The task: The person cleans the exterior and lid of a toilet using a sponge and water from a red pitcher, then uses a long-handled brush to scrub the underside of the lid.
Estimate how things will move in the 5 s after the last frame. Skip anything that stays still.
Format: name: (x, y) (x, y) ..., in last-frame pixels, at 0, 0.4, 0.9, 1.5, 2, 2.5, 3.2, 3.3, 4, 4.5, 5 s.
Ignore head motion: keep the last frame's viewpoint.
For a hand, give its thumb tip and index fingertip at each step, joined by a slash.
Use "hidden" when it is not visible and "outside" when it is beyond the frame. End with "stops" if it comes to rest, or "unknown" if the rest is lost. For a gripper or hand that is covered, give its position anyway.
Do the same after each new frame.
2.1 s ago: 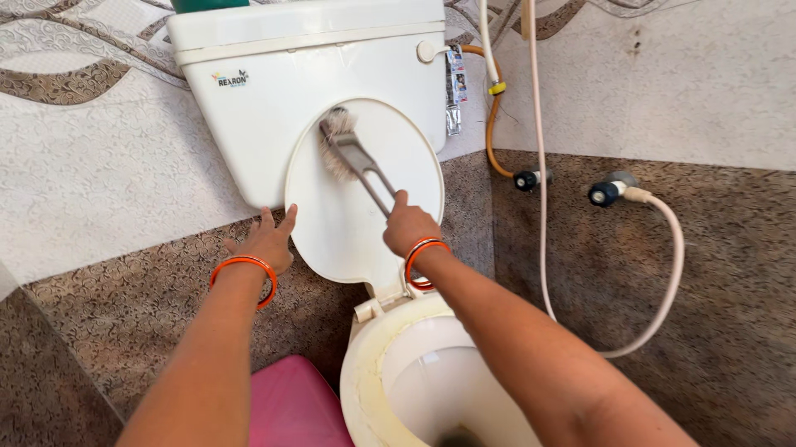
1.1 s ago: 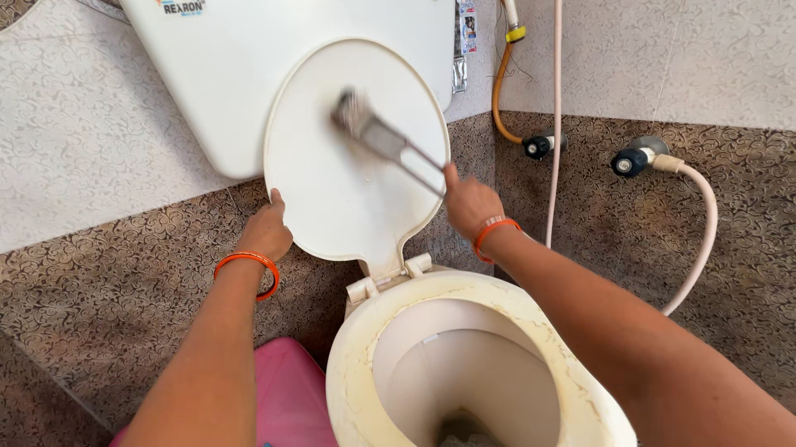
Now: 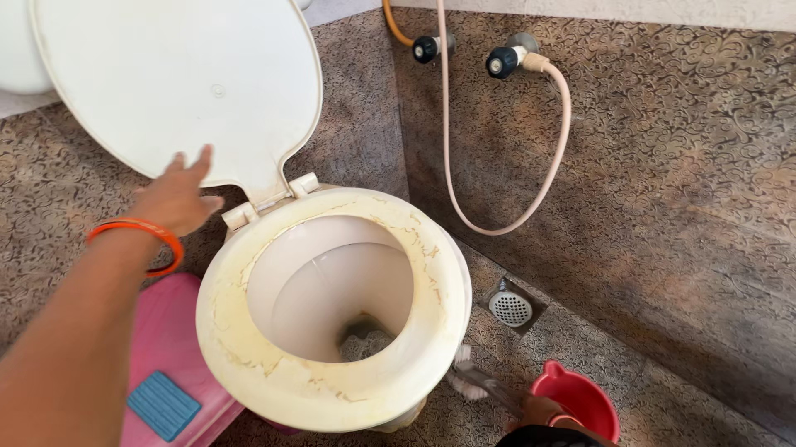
long-handled toilet brush: (512, 400) (510, 384) (489, 388) stops
lime-green mesh scrubber: hidden hidden outside outside outside (371, 438) outside outside outside (154, 369) (164, 363)
left hand: (222, 202)/(205, 146) (239, 210)/(235, 153) (212, 264)/(193, 213) (201, 291)/(177, 250) (126, 282)/(85, 240) (96, 291)/(56, 252) (168, 294)/(150, 257) (168, 294)/(149, 256) (119, 287)/(95, 252) (106, 305)/(70, 275) (127, 312)/(104, 279)
right hand: (532, 372)/(537, 363) (536, 344)/(534, 325) (461, 403)/(431, 389) outside outside outside/(357, 408) outside outside outside (174, 398)/(152, 389) (175, 402)/(150, 385)

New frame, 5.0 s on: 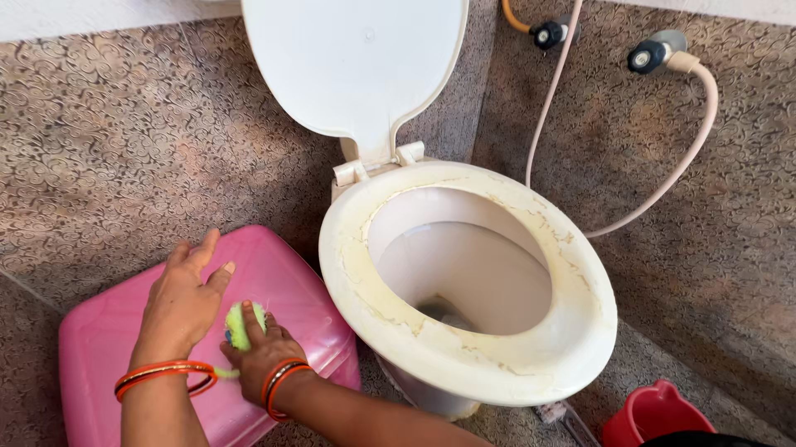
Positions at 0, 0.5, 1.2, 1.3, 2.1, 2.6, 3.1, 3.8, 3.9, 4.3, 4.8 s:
lime-green mesh scrubber: (244, 327) (234, 333) (256, 260) (305, 212) (584, 273) outside outside outside outside outside outside
red plastic pitcher: (657, 417) (657, 417) (657, 417) (657, 417) (657, 417) outside outside outside outside outside outside
left hand: (229, 266)/(211, 229) (235, 264)/(216, 226) (207, 209)/(153, 166) (255, 217)/(208, 178) (605, 242)/(591, 240) outside outside outside outside outside outside
right hand: (245, 370)/(221, 346) (230, 366)/(216, 350) (266, 254)/(285, 221) (322, 200)/(301, 209) (647, 336)/(636, 307) outside outside outside outside outside outside

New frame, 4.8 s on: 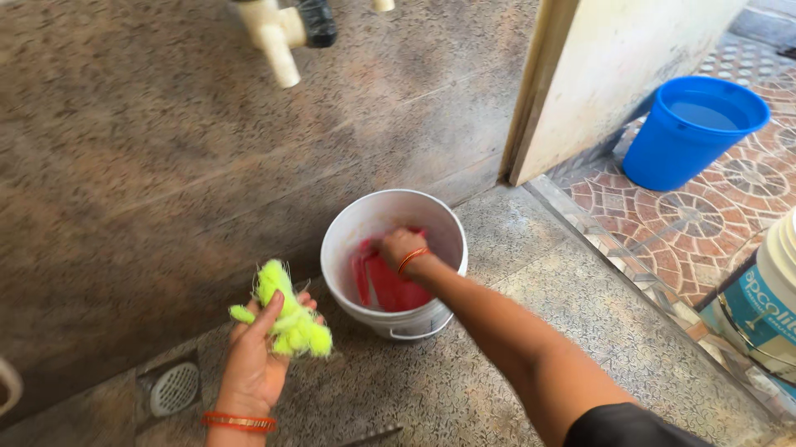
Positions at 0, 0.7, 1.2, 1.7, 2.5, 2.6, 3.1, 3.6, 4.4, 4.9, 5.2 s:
lime-green mesh scrubber: (284, 313) (61, 446) (112, 440) outside outside outside hidden hidden hidden hidden hidden
red plastic pitcher: (396, 276) (288, 335) (315, 377) (253, 416) (253, 416) hidden hidden hidden hidden hidden hidden
left hand: (279, 298)/(287, 286) (30, 434)/(49, 408) (93, 421)/(106, 405) outside/(100, 445) outside outside unknown
right hand: (387, 254)/(377, 249) (288, 285)/(278, 277) (315, 393)/(316, 383) (230, 405)/(234, 428) outside outside unknown

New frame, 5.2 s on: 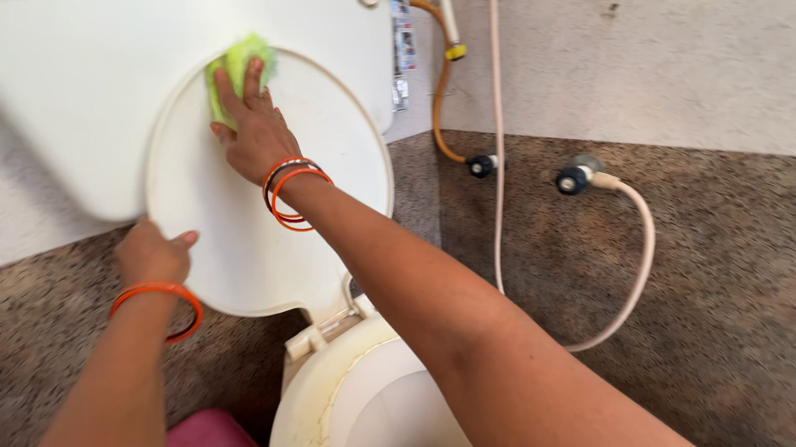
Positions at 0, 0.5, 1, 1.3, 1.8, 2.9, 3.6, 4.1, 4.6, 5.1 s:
lime-green mesh scrubber: (240, 75) (337, 142) (352, 166) (348, 162) (357, 205) (345, 142) (325, 116) (336, 129) (361, 166) (359, 225)
left hand: (194, 237)/(161, 230) (183, 247)/(142, 255) (188, 243)/(153, 247) (191, 243)/(158, 251) (189, 245)/(159, 248) (196, 242)/(166, 246) (193, 245)/(166, 251) stops
right hand: (219, 129)/(225, 72) (297, 148)/(321, 129) (326, 180)/(345, 156) (315, 150)/(352, 141) (334, 209)/(351, 192) (331, 171)/(338, 125) (333, 154)/(330, 122) (317, 147)/(335, 122) (340, 168)/(348, 162) (353, 191)/(354, 198)

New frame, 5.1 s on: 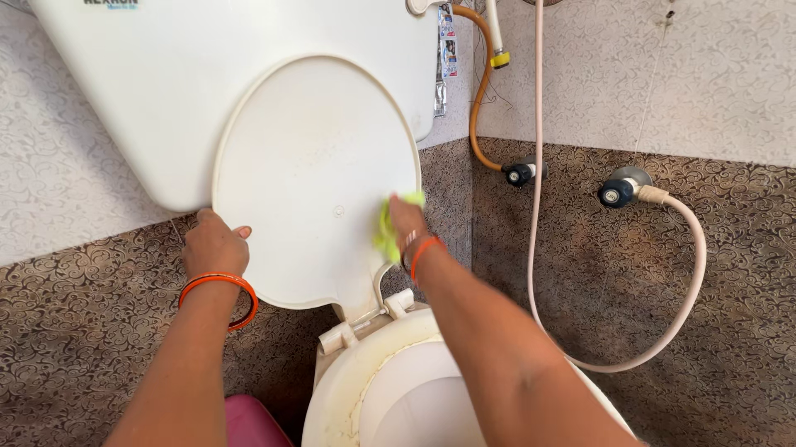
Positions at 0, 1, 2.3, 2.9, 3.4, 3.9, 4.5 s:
lime-green mesh scrubber: (394, 223) (423, 182) (400, 119) (416, 144) (393, 265) (367, 161) (363, 100)
right hand: (391, 190)/(391, 197) (406, 194)/(423, 179) (389, 119)/(398, 103) (407, 142)/(419, 130) (383, 253)/(395, 245) (361, 162)/(381, 143) (361, 142)/(346, 87)

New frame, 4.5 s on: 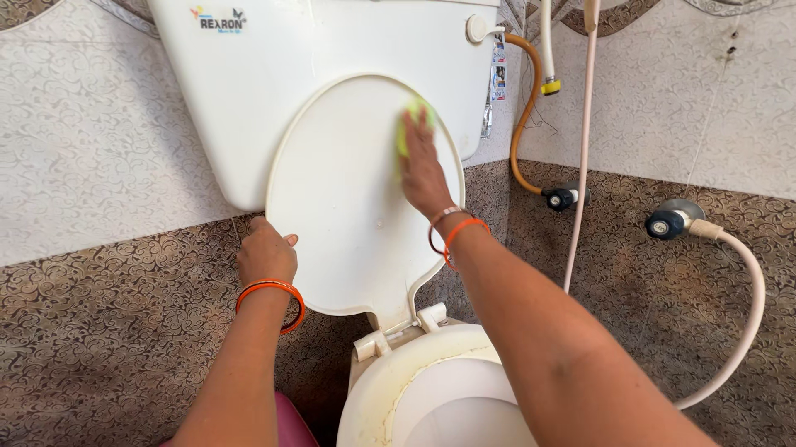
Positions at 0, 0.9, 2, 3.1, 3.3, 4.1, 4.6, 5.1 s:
lime-green mesh scrubber: (414, 124) (333, 120) (331, 156) (297, 171) (287, 241) (301, 155) (402, 97) (309, 147)
left hand: (291, 236)/(269, 239) (296, 235)/(273, 232) (300, 261)/(283, 256) (287, 266)/(273, 256) (286, 265)/(272, 257) (291, 267)/(273, 258) (293, 268)/(277, 262) (291, 223)/(276, 216)
right hand: (408, 162)/(400, 112) (338, 170)/(316, 111) (321, 138)/(339, 136) (292, 189)/(308, 167) (295, 249)/(298, 228) (300, 164)/(319, 145) (399, 93)/(422, 87) (303, 188)/(301, 155)

